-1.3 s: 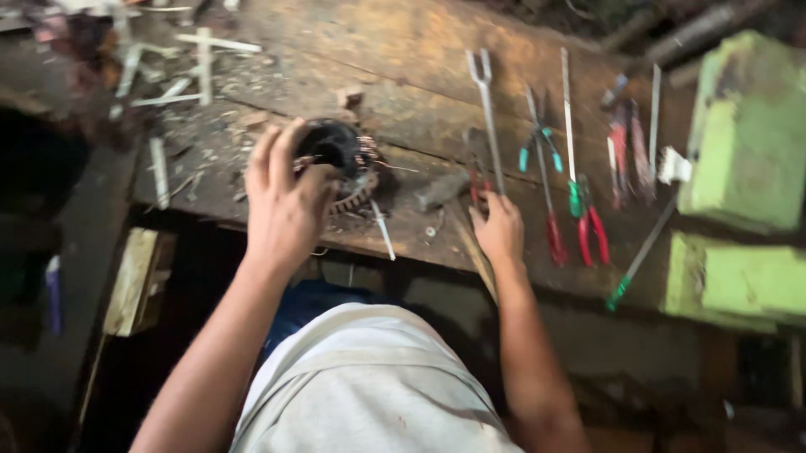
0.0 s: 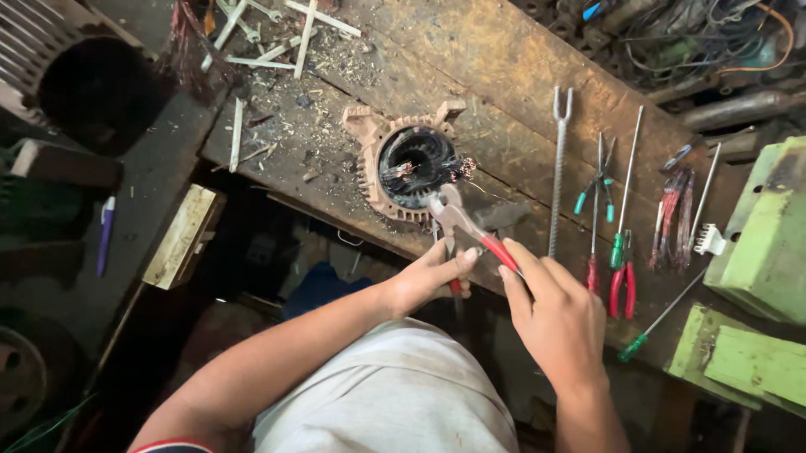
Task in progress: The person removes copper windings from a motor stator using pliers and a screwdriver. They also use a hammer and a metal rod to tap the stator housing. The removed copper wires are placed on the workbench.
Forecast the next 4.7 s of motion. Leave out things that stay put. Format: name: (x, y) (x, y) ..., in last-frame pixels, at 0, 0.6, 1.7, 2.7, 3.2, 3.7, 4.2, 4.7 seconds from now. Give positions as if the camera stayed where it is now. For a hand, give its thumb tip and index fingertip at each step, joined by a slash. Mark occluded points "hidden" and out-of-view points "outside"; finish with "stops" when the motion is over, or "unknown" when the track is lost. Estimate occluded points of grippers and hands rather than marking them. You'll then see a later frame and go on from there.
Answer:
large red-handled pliers: (462, 237) (446, 223) (447, 242) (458, 233) (446, 227) stops
left hand: (470, 254)/(474, 250) (456, 225)/(465, 233) (465, 250)/(458, 245) (410, 204)/(403, 166) (407, 217)/(399, 171) (411, 218)/(409, 177) stops
right hand: (505, 267)/(510, 239) (465, 229)/(472, 205) (432, 297)/(434, 294) (471, 245)/(484, 237) (459, 228)/(482, 228) (470, 232)/(491, 238) (468, 241)/(483, 242) (465, 241)/(479, 233)

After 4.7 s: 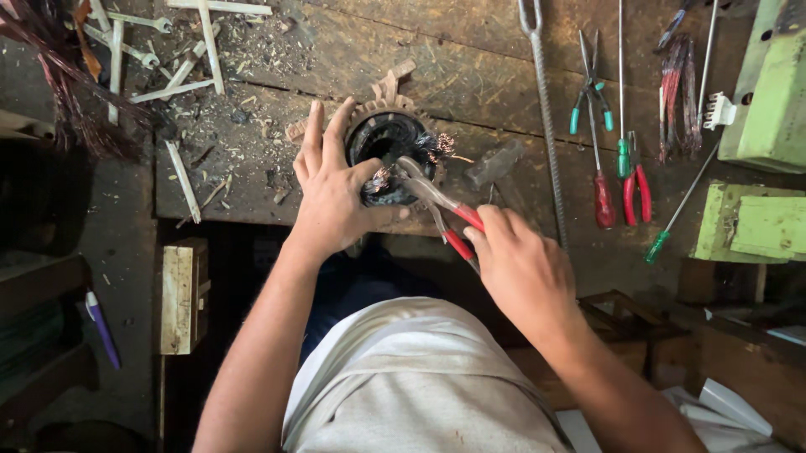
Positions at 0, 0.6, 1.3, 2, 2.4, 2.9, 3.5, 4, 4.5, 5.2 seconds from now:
large red-handled pliers: (445, 210) (442, 214) (431, 216) (442, 224) (440, 224) (443, 231) (447, 259) (441, 229) (439, 229) (439, 213)
left hand: (402, 222)/(382, 175) (403, 222)/(383, 175) (401, 214)/(378, 164) (396, 187)/(386, 161) (391, 180)/(386, 159) (390, 180)/(383, 160) (394, 187)/(393, 168) (401, 193)/(401, 177) (410, 194)/(410, 182) (411, 198)/(408, 186)
right hand: (468, 235)/(480, 221) (465, 254)/(467, 232) (457, 262)/(467, 244) (451, 268)/(469, 255) (450, 276)/(448, 235) (488, 295)/(445, 241) (501, 336)/(451, 271) (487, 291)/(455, 273) (478, 288)/(434, 260) (480, 267)/(437, 245)

